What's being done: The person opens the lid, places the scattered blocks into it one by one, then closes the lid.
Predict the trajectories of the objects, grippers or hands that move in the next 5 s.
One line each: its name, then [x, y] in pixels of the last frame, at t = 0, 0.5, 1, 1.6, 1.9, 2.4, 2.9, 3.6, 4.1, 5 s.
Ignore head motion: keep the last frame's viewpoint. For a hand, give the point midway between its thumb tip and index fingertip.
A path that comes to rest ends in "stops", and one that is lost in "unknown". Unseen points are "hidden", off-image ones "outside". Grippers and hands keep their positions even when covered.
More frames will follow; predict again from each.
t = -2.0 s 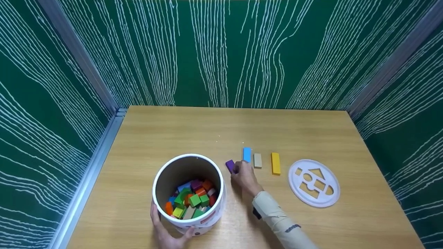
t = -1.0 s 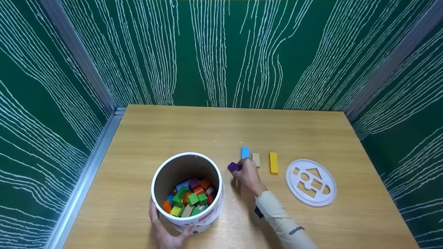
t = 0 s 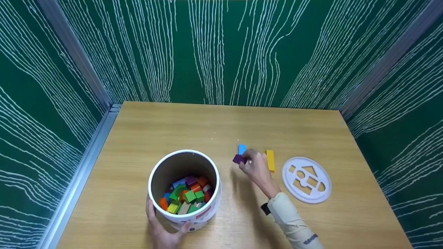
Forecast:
purple rectangular block: [239, 159] [241, 157] [238, 157] [232, 160] [225, 164] [212, 173] [207, 181] [205, 185] [196, 178] [196, 178]
right hand: [251, 159] [253, 157] [250, 158] [243, 162] [236, 168] [222, 176] [212, 182] [206, 185] [211, 183] [225, 169]

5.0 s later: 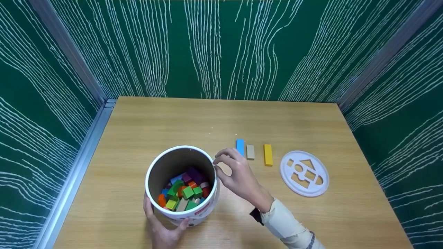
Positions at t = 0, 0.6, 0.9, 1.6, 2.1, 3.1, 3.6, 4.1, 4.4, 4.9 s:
light blue rectangular block: [240, 147] [240, 147] [240, 147] [240, 147] [240, 147] [240, 147] [236, 149] [236, 149] [236, 149] [236, 155]
right hand: [223, 165] [231, 159] [233, 158] [237, 156] [240, 157] [242, 163] [245, 164] unknown

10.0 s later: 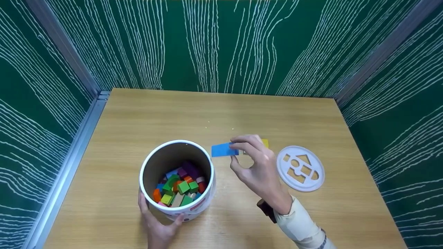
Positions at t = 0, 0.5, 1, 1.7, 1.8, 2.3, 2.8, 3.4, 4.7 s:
light blue rectangular block: [224, 150] [217, 154] [208, 160] [196, 172] [195, 173] [185, 180] stops
right hand: [239, 150] [232, 154] [221, 160] [203, 171] [202, 172] [199, 174] [210, 164] [227, 149] [252, 147]

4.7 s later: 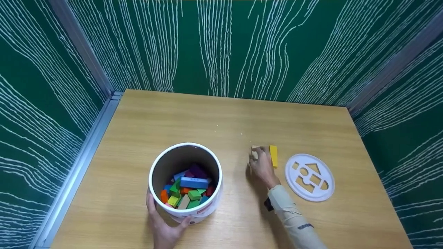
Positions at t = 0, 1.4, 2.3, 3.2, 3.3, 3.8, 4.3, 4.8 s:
plain wooden rectangular block: [254, 152] [253, 161] [255, 155] [251, 151] [251, 152] [248, 151] [238, 154] [223, 162]
right hand: [260, 152] [265, 160] [267, 155] [264, 152] [264, 152] [260, 152] [251, 156] [235, 164]

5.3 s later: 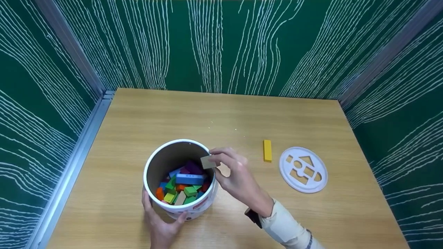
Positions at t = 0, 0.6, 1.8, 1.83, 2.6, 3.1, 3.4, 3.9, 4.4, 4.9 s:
plain wooden rectangular block: [209, 162] [204, 165] [200, 186] stops
right hand: [219, 164] [212, 168] [227, 157] [228, 157] [245, 148] [255, 148] [259, 149] [265, 155] [270, 159] [272, 160]

